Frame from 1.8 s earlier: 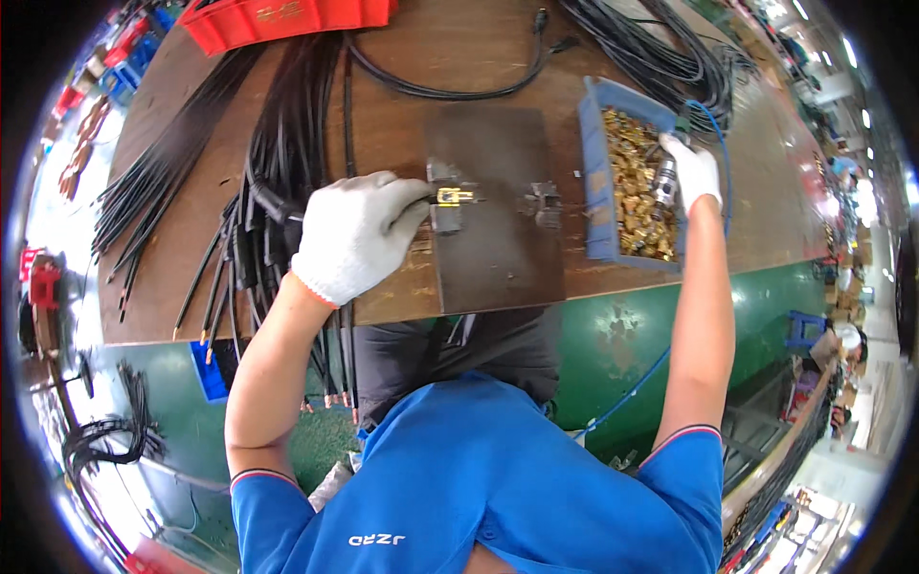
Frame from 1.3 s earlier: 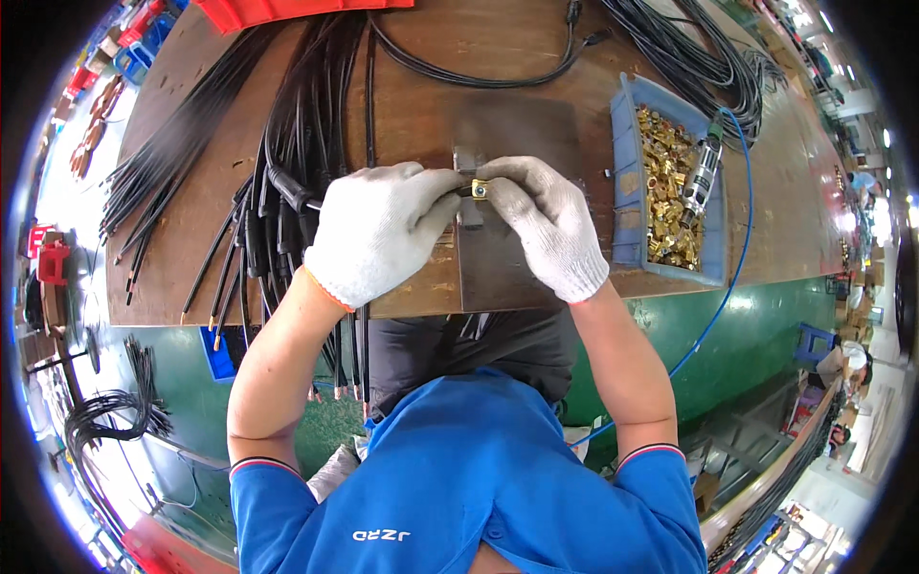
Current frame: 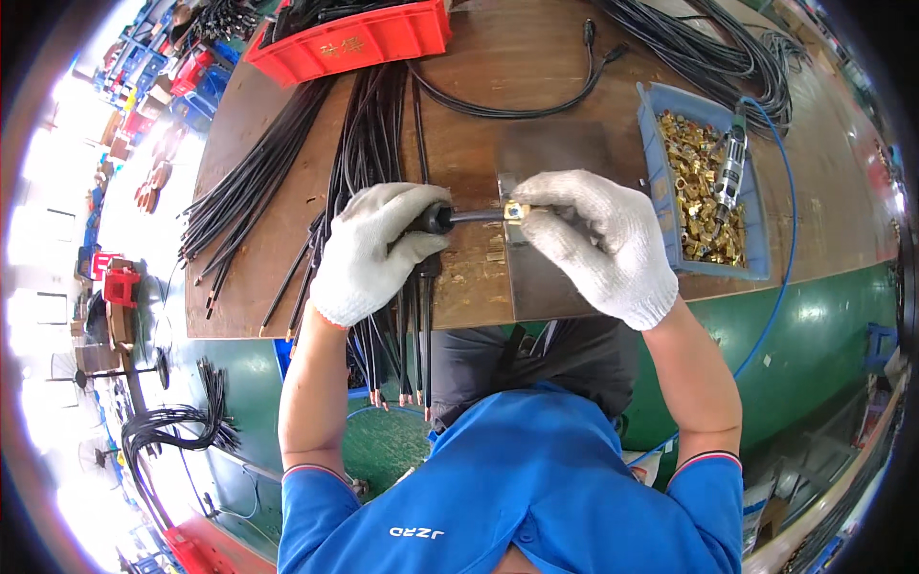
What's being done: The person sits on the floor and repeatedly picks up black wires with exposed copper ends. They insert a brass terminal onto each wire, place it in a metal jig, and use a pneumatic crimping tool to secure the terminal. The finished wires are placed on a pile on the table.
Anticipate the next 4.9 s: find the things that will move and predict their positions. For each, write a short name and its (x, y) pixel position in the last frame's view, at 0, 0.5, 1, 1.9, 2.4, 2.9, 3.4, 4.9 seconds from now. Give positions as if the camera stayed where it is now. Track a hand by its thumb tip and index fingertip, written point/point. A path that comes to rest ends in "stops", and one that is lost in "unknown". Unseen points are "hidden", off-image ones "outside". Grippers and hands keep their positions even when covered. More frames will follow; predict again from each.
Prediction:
black cable with sleeve and brass terminal: (435, 218) (441, 229) (448, 236) (491, 234) (467, 129) (436, 86) (425, 86) (517, 112)
left hand: (431, 243)/(438, 195) (447, 250)/(446, 208) (461, 260)/(457, 216) (490, 254)/(495, 202) (475, 138)/(477, 118) (513, 98)/(524, 116) (507, 107)/(524, 108) (288, 239)/(329, 218)
right hand: (529, 222)/(524, 199) (522, 235)/(521, 208) (506, 246)/(504, 226) (525, 234)/(521, 218) (535, 119)/(521, 133) (508, 84)/(483, 100) (503, 100)/(488, 111) (440, 348)/(443, 336)

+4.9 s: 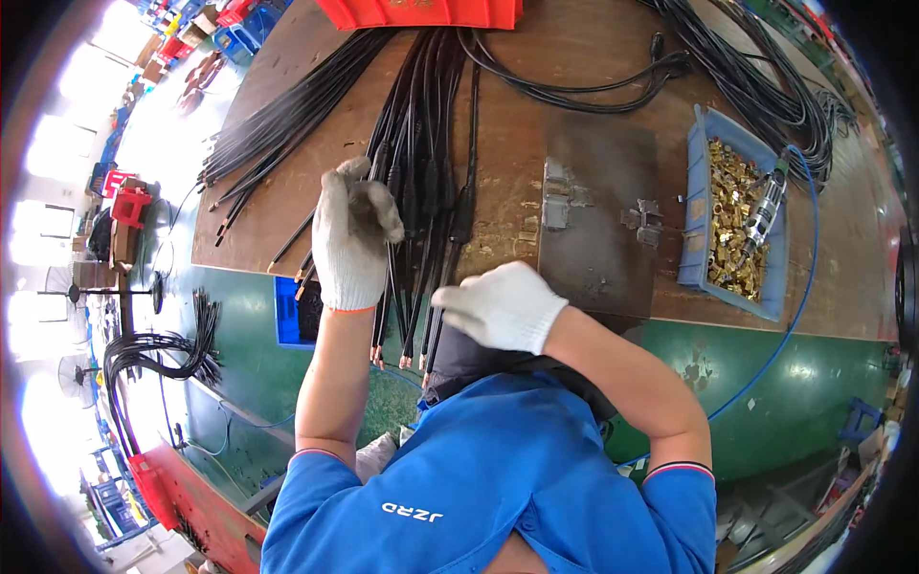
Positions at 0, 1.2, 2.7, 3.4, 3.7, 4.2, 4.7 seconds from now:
black cable with sleeve: (464, 212) (474, 229) (383, 195) (384, 180) stops
brass terminal: hidden hidden (671, 189) (584, 202) (584, 202) (582, 209) (562, 205)
left hand: (327, 173)/(371, 162) (462, 243)/(475, 221) (523, 228)/(556, 208) (529, 216)/(560, 186) (529, 215)/(561, 184) (528, 223)/(559, 198) (532, 212)/(536, 199)
right hand: (453, 314)/(458, 304) (536, 251)/(544, 242) (696, 180)/(677, 166) (607, 200)/(583, 188) (605, 199)/(581, 189) (594, 206)/(579, 202) (574, 203)/(563, 199)

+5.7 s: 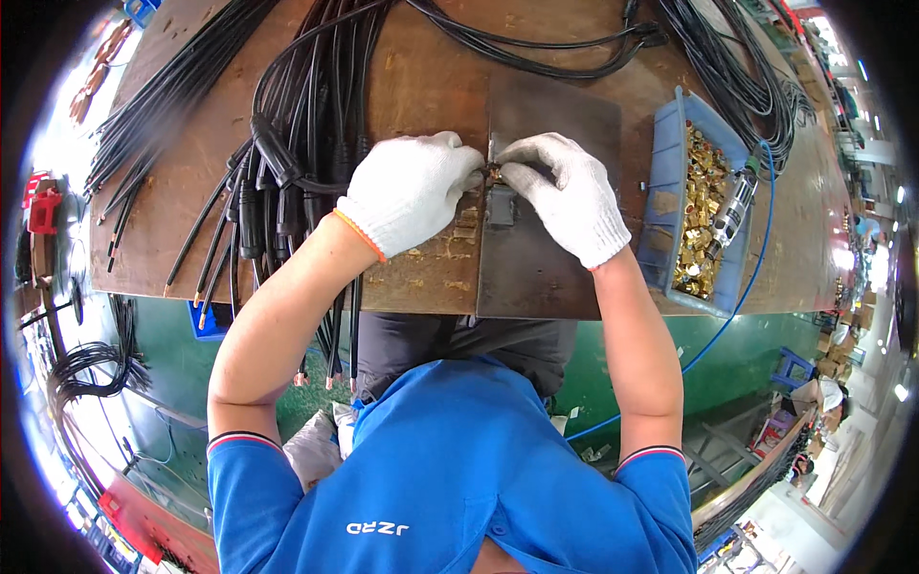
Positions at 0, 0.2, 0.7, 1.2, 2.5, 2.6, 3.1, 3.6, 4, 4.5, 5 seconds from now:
pneumatic driver with blue hose: (735, 208) (735, 208) (735, 208) (737, 192) (598, 120) (590, 110) (586, 132) (580, 126) (779, 190) (731, 200) (738, 214)
black cable with sleeve: (274, 149) (279, 153) (281, 156) (281, 150) (276, 157) (277, 156) (276, 151) (273, 147) (260, 163) (266, 167) (271, 164)
brass terminal: (494, 174) (496, 174) (497, 172) (506, 172) (507, 176) (507, 176) (504, 178) (503, 171) (499, 180) (515, 199) (518, 194)
left hand: (470, 177)/(470, 165) (469, 180)/(475, 165) (470, 176)/(475, 163) (476, 173)/(474, 162) (475, 177)/(476, 162) (473, 176)/(474, 164) (470, 176)/(470, 168) (472, 171)/(471, 156) (467, 187)/(473, 164) (481, 205)/(486, 183) (486, 214)/(489, 185)
right hand: (509, 173)/(507, 159) (510, 173)/(510, 161) (516, 169)/(514, 160) (719, 189)/(748, 178) (558, 128)/(563, 70) (535, 148)/(536, 84) (537, 115)/(542, 95) (517, 108)/(530, 76) (800, 142)/(787, 145) (735, 171)/(751, 178) (535, 202)/(522, 186)

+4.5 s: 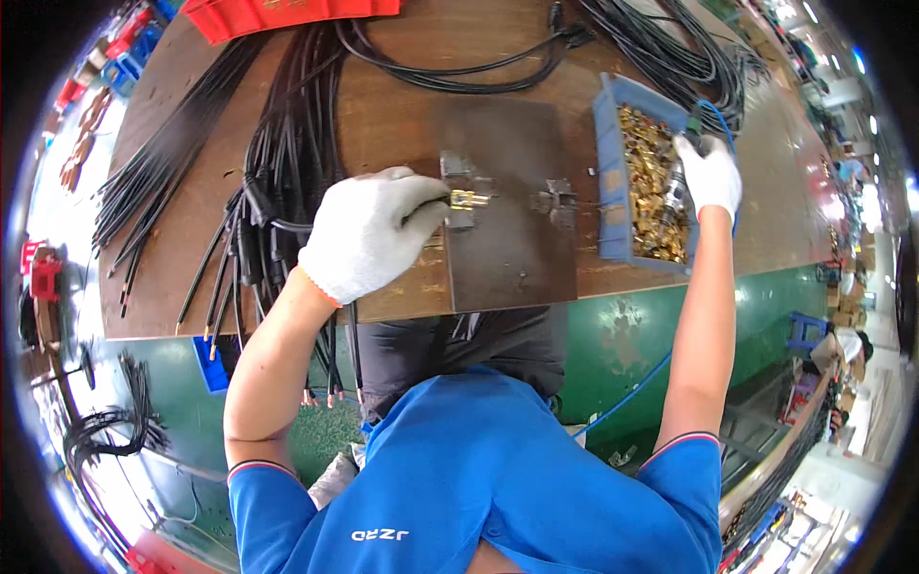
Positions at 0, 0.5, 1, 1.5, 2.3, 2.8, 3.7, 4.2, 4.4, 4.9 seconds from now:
black cable with sleeve: (258, 201) (263, 199) (339, 198) (340, 202) (420, 255) (447, 260) (464, 192) (410, 92) (375, 53) (376, 62)
brass terminal: (467, 199) (467, 194) (529, 147) (565, 153) (516, 265) (509, 264) (511, 197) (470, 117) hidden hidden
left hand: (437, 209)/(440, 191) (442, 215)/(442, 192) (340, 212)/(348, 136) (335, 220)/(341, 175) (432, 281)/(429, 232) (444, 282)/(460, 233) (453, 233)/(474, 181) (410, 10)/(455, 37) (464, 48)/(471, 82) (465, 85)/(482, 95)
right hand: (682, 137)/(701, 140) (483, 197)/(471, 187) (545, 134)/(524, 135) (586, 140)/(563, 136) (520, 285)/(525, 257) (516, 282)/(518, 257) (500, 207)/(492, 190) (510, 77)/(485, 83) (492, 52)/(461, 65) (467, 72)/(440, 81)

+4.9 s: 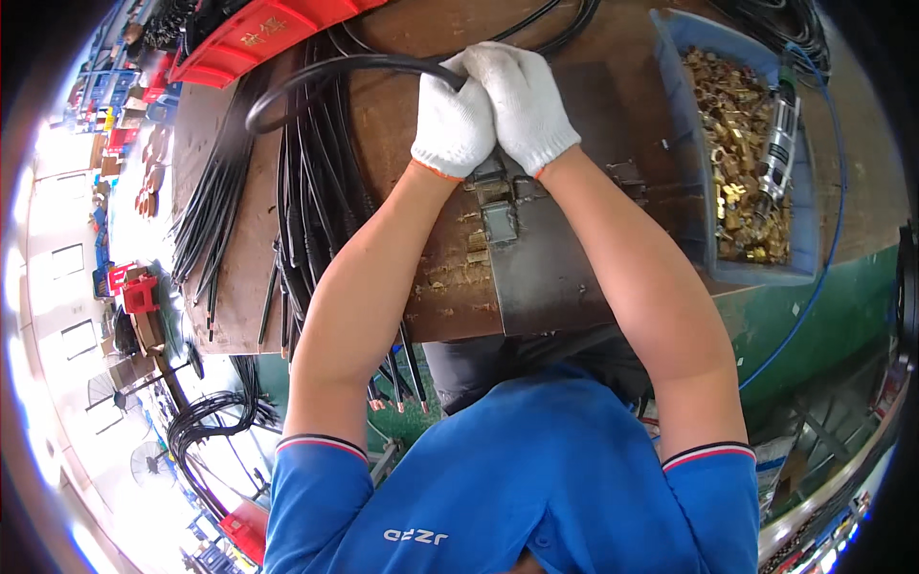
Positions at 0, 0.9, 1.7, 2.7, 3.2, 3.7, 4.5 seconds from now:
black cable with sleeve: (373, 62) (389, 229) (491, 66) stops
black cable with sleeve: hidden (369, 259) (369, 259) (457, 278) (440, 254) (305, 229) (296, 230)
left hand: (480, 60)/(506, 65) (394, 187)/(488, 176) (239, 276)/(273, 245) (441, 294)/(448, 265) (426, 272)/(433, 247) (476, 247)/(493, 212) (467, 238)/(505, 194)
right hand: (467, 49)/(447, 63) (461, 306)/(457, 268) (434, 277)/(432, 259) (496, 302)/(497, 263) (499, 255)/(510, 244) (736, 114)/(733, 71) (658, 170)/(627, 129)

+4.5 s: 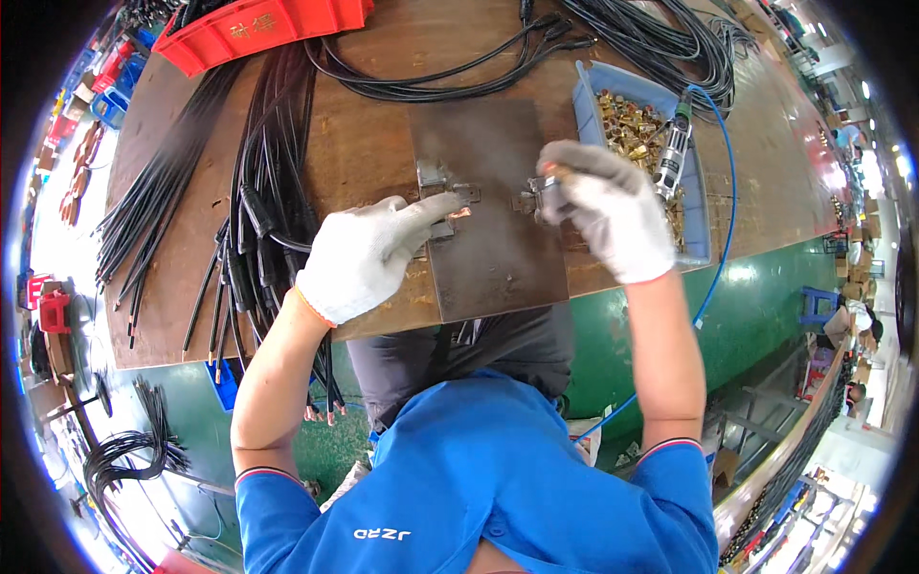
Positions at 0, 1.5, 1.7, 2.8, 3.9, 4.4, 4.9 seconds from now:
pneumatic driver with blue hose: (675, 151) (675, 151) (675, 151) (675, 151) (677, 143) (641, 118) (420, 138)
black cable with sleeve: (258, 214) (250, 206) (245, 205) (247, 199) stops
brass terminal: (551, 174) (451, 200) (447, 200) (438, 194) (443, 191) stops
left hand: (416, 236)/(453, 198) (420, 217)/(423, 198) (416, 217)/(421, 197) (415, 206)/(418, 193) stops
right hand: (579, 178)/(555, 151) (465, 196)/(455, 190) (459, 195)/(451, 189) (451, 188)/(447, 177) (660, 147)/(692, 128) (688, 70)/(660, 56) (470, 99)/(481, 65)

